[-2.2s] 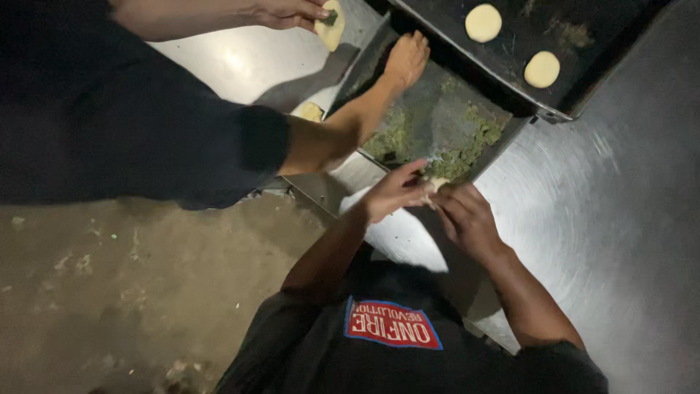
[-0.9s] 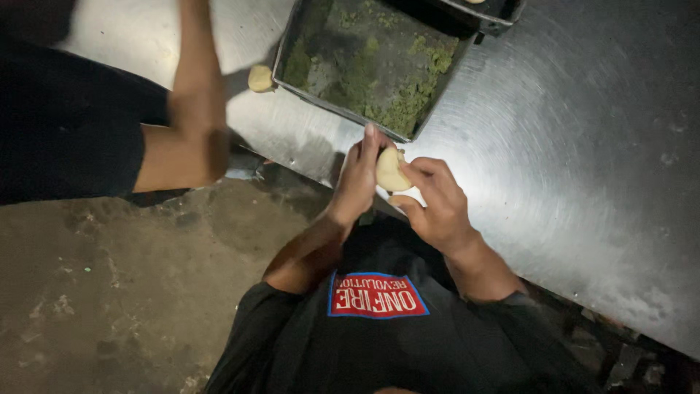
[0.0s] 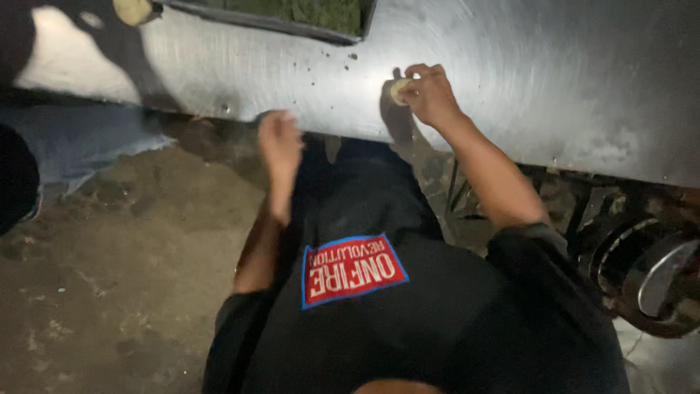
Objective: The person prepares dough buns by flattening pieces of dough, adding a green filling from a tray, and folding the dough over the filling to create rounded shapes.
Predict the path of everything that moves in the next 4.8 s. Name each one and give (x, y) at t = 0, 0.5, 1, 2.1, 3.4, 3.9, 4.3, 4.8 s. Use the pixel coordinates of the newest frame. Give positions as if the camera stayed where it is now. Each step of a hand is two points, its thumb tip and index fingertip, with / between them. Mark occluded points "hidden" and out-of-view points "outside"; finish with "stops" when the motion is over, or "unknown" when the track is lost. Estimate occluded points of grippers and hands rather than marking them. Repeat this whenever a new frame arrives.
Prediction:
pale filled dough bun: (401, 92) (403, 116) (359, 56) hidden hidden hidden outside outside
pale filled dough bun: (132, 9) (132, 9) (161, 148) (295, 194) (258, 141) (289, 88) (280, 141) (310, 183)
left hand: (288, 116)/(287, 113) (126, 24)/(100, 6) (147, 160)/(145, 153) (257, 138)/(289, 135) (243, 132)/(266, 120) (296, 82)/(301, 66) (290, 129)/(276, 112) (314, 165)/(311, 136)
right hand: (404, 95)/(404, 91) (382, 77)/(396, 46) (376, 78)/(372, 70) (293, 160)/(304, 153) (301, 41)/(299, 40) (316, 105)/(311, 97) (313, 138)/(312, 131) (337, 169)/(339, 152)

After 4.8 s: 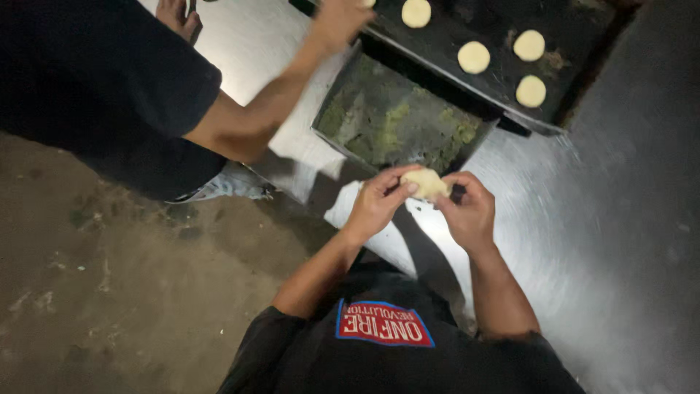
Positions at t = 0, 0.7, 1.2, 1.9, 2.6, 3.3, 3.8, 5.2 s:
pale filled dough bun: (424, 184) (418, 200) (420, 207) (499, 204) (496, 210) (530, 58) hidden (457, 10)
left hand: (413, 187)/(417, 168) (409, 190)/(417, 187) (412, 163)/(431, 184) (457, 193)/(454, 203) (403, 168)/(398, 162) (361, 165)/(354, 150) (370, 168)/(365, 152) (355, 179)/(348, 162)
right hand: (433, 195)/(441, 182) (431, 208)/(435, 200) (424, 225)/(435, 209) (506, 205)/(503, 203) (493, 164)/(510, 148) (547, 76)/(554, 57) (514, 58)/(514, 51) (444, 176)/(454, 155)

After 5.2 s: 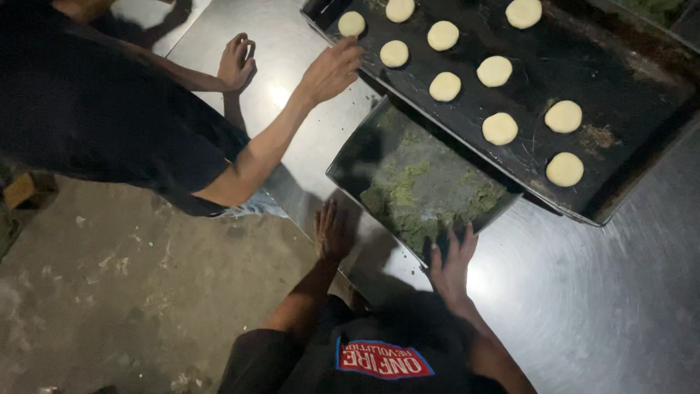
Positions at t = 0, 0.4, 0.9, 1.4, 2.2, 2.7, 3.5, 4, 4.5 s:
left hand: (348, 226)/(345, 207) (347, 228)/(345, 210) (349, 222)/(345, 202) (307, 294)/(306, 279) (325, 293)/(326, 284) (320, 327)/(312, 319) (336, 289)/(333, 278) (319, 319)/(311, 305) (309, 322)/(301, 317)
right hand: (435, 247)/(450, 226) (437, 248)/(445, 227) (438, 238)/(445, 217) (440, 288)/(464, 280) (454, 291)/(464, 284) (460, 299)/(468, 289) (457, 293)/(457, 282) (428, 260)/(428, 252) (422, 258)/(421, 250)

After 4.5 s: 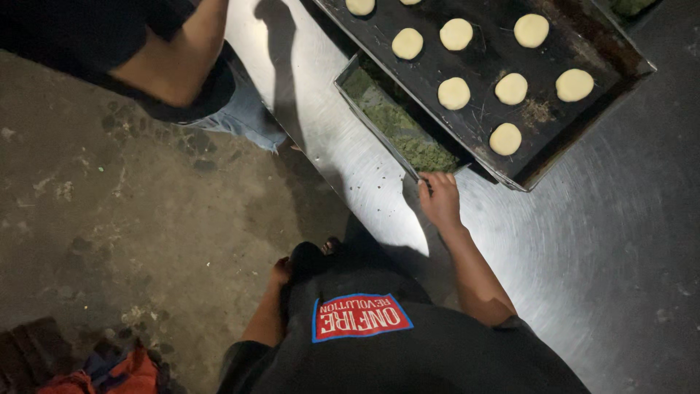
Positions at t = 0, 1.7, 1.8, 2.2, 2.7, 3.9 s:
large black baking tray: (470, 55) hidden (363, 25) outside stops
left hand: (306, 236)/(294, 234) (336, 231)/(331, 223) (332, 232)/(327, 228) (292, 264)/(290, 266) (266, 250)/(263, 250) (331, 251)/(320, 246)

